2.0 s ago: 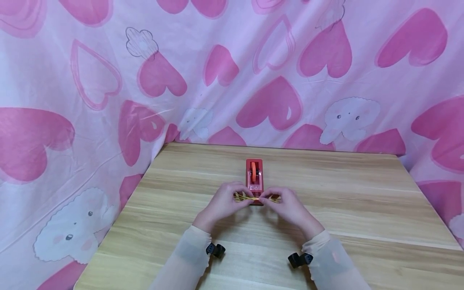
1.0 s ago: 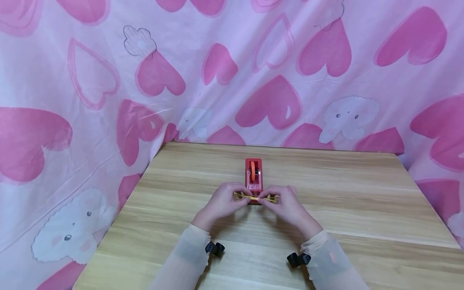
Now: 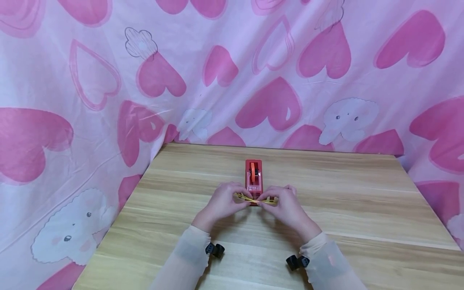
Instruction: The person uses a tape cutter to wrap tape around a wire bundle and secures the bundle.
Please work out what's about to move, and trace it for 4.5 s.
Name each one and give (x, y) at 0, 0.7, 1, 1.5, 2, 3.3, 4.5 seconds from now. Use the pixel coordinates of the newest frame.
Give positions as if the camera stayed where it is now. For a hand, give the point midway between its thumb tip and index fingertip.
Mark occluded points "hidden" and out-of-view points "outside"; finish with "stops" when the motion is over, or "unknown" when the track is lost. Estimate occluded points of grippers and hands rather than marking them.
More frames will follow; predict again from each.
left hand: (252, 203) (251, 203) (251, 202) (252, 203) (253, 202) (252, 197) (258, 192)

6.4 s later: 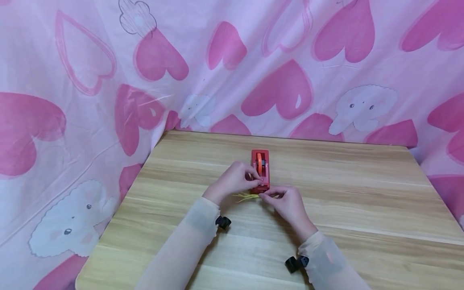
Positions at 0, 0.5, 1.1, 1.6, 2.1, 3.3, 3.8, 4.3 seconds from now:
left hand: (262, 185) (261, 188) (260, 196) stops

